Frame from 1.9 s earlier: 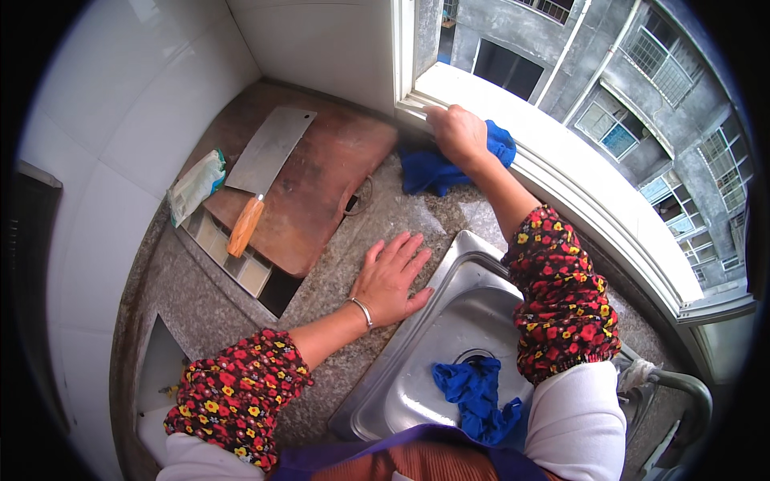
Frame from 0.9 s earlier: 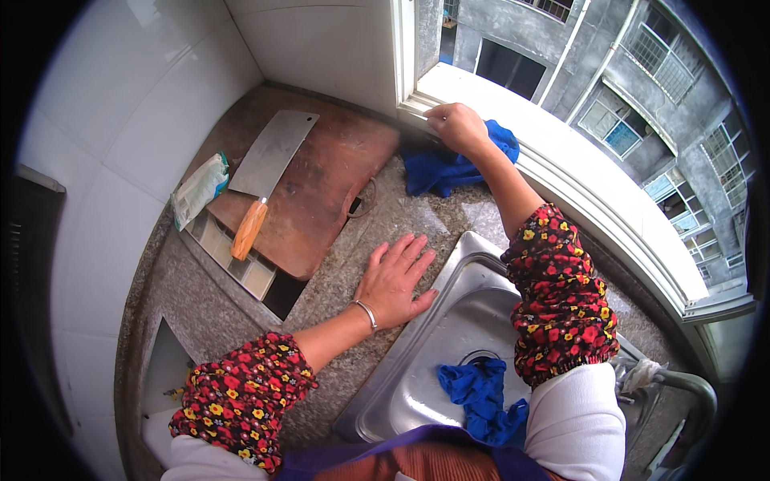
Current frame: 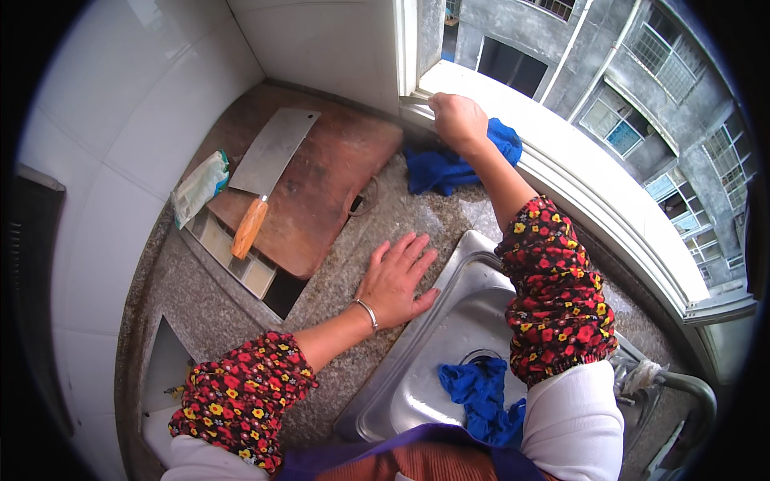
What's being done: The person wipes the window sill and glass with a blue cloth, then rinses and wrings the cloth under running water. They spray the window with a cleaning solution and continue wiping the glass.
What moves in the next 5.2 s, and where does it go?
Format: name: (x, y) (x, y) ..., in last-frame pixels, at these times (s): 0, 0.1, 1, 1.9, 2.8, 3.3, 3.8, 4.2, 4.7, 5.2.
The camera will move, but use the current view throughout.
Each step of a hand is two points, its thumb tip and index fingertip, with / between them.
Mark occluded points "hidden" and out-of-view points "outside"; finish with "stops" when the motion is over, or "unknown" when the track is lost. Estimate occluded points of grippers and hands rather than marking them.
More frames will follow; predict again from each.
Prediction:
blue cloth: (454, 168) (454, 168) (454, 168) (454, 168) (466, 149) (436, 152) (424, 147) (424, 146) (424, 145) (461, 160)
small knife with blue handle: (421, 100) (423, 111) (427, 94) (427, 96) (490, 81) (458, 118) (430, 103) (446, 106) (422, 99) (529, 154)
right hand: (435, 108)/(432, 105) (435, 123)/(432, 117) (444, 99)/(441, 101) (448, 109)/(448, 109) (477, 83)/(483, 83) (470, 125)/(465, 121) (443, 106)/(443, 108) (443, 110)/(442, 109) (441, 102)/(440, 103) (545, 160)/(537, 157)

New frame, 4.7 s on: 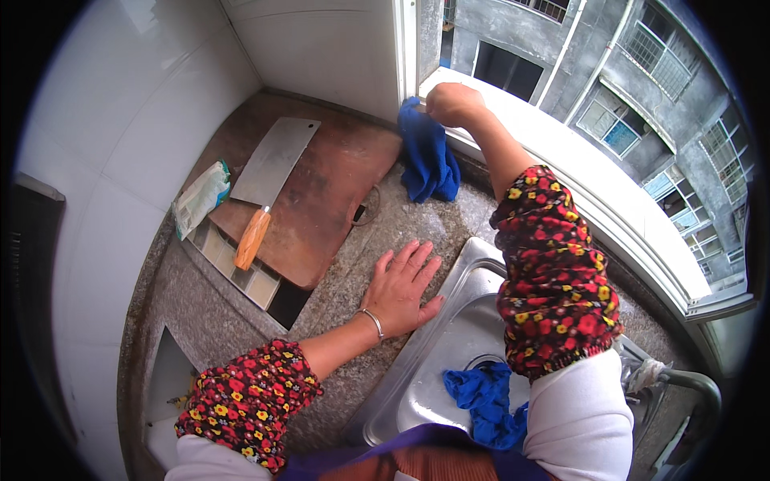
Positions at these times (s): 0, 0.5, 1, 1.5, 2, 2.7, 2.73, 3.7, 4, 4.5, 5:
blue cloth: (427, 154) (467, 168) (426, 152) (425, 154) (423, 154) (457, 164) (467, 168) (474, 175) (480, 177) (460, 160) (472, 168)
small knife with blue handle: (421, 107) (529, 159) (450, 117) (437, 122) (421, 115) (509, 164) (520, 169) (523, 173) (524, 159) (466, 116) (530, 155)
right hand: (440, 109)/(440, 111) (544, 164)/(536, 162) (461, 120)/(459, 118) (458, 133)/(451, 127) (440, 121)/(435, 117) (527, 173)/(520, 167) (538, 179)/(530, 173) (542, 190)/(535, 182) (541, 169)/(534, 162) (484, 126)/(470, 119) (545, 166)/(538, 161)

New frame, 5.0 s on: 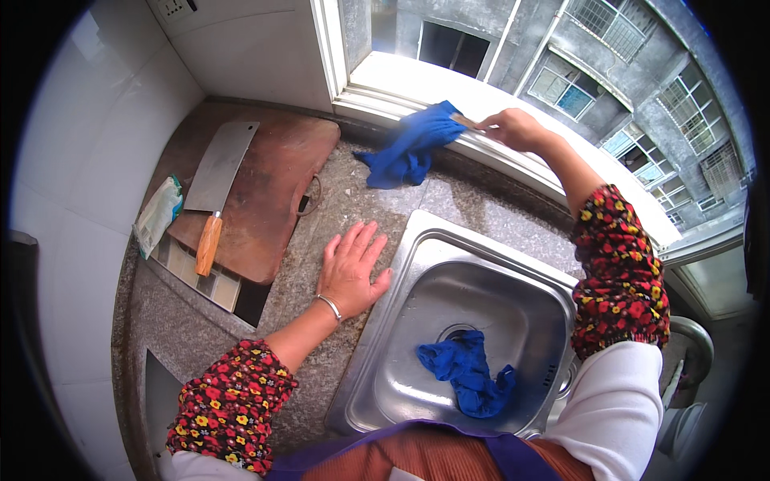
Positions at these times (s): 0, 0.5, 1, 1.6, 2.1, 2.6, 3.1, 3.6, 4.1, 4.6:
blue cloth: (411, 144) (417, 143) (393, 139) (449, 160) (451, 158) (456, 161) (482, 145) (394, 205) stops
small knife with blue handle: (469, 124) (430, 108) (444, 115) (476, 128) (495, 137) (528, 300) (565, 373) (548, 382) stops
left hand: (386, 273)/(383, 239) (386, 273)/(384, 239) (383, 272)/(380, 238) (380, 268)/(379, 234) (378, 267)/(378, 236) (381, 252)/(379, 232) (470, 146)/(479, 141) (459, 121)/(463, 118) (458, 120)/(453, 121) (506, 87)/(509, 93)
right hand: (486, 133)/(479, 129) (439, 115)/(431, 113) (458, 122)/(453, 119) (487, 138)/(480, 135) (511, 150)/(502, 147) (528, 317)/(548, 294) (560, 382)/(568, 377) (547, 389)/(554, 379) stops

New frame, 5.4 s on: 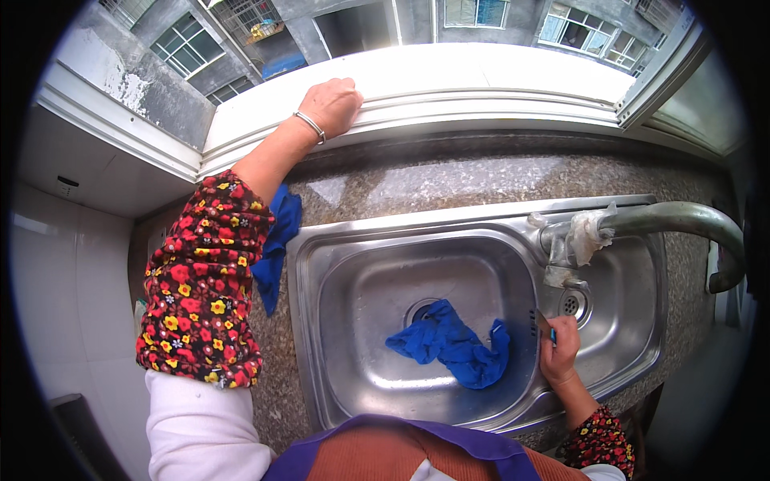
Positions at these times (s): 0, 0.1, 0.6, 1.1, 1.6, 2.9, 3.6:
blue cloth: (277, 238) (277, 238) (277, 238) (277, 238) (277, 238) (277, 238) (274, 217)
left hand: (351, 105)/(350, 108) (349, 107)/(348, 111) (320, 39)/(310, 47) (353, 110)/(347, 110) (345, 108)/(346, 109) (366, 98)/(372, 81) (255, 175)/(254, 177)

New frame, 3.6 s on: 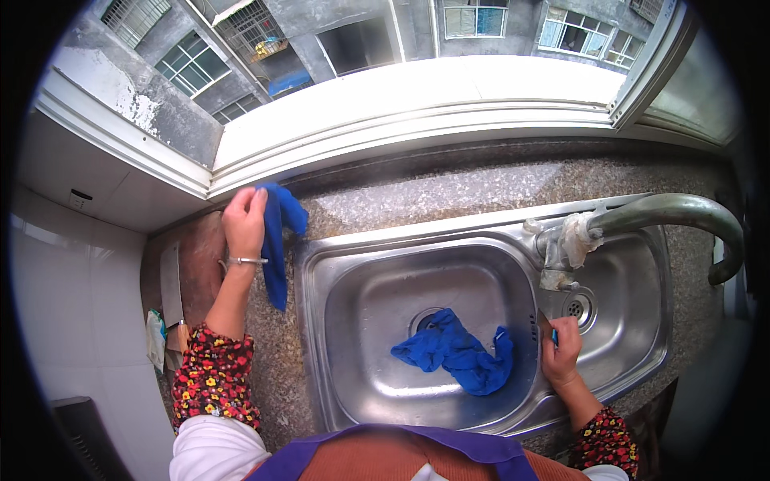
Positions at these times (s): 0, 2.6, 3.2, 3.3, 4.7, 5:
blue cloth: (280, 231) (254, 190) (324, 156) (341, 147) (527, 123) (568, 100)
small knife with blue handle: (550, 329) (558, 324) (544, 328) (543, 328) (528, 336) (527, 341)
left hand: (262, 192)/(261, 193) (277, 141)/(277, 142) (365, 130)/(366, 133) (385, 126)/(388, 127) (563, 121)/(565, 110) (564, 48)/(559, 42)
right hand: (551, 333)/(552, 325) (558, 330)/(556, 321) (547, 331)/(549, 321) (547, 331)/(548, 322) (534, 337)/(537, 325) (532, 343)/(535, 328)

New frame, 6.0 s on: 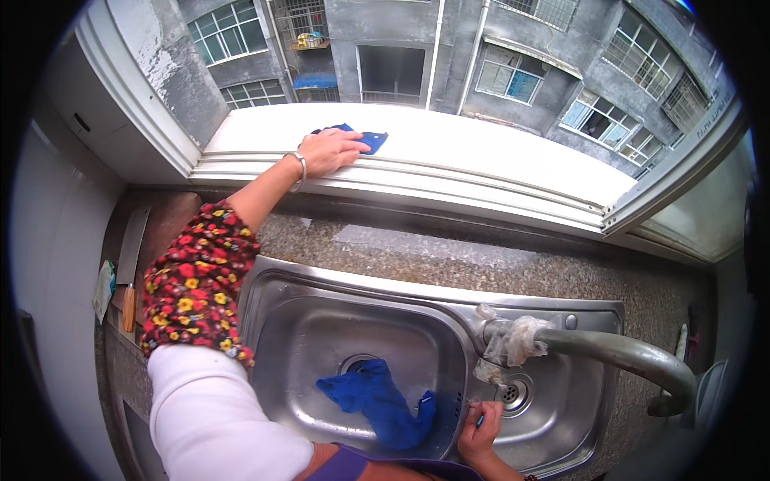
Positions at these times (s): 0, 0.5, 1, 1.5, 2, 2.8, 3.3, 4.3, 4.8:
blue cloth: (361, 138) (235, 131) (375, 92) (350, 87) (404, 117) (413, 91) (555, 81) (614, 183) (396, 117)
small knife with blue handle: (478, 415) (482, 417) (485, 419) (484, 417) (481, 419) (472, 405) (456, 395) (609, 400) (606, 395)
left hand: (349, 141)/(360, 135) (242, 126)/(230, 123) (302, 73)/(306, 63) (311, 75)/(327, 62) (383, 105)/(386, 100) (407, 83)/(403, 86) (569, 6)/(571, 22) (599, 188)/(608, 181) (418, 97)/(412, 90)
right hand: (474, 411)/(477, 407) (480, 410)/(480, 409) (482, 411)/(482, 411) (482, 411)/(482, 411) (477, 412)/(479, 412) (467, 414)/(475, 401) (474, 405)/(475, 395) (613, 393)/(617, 379) (613, 392)/(618, 376)

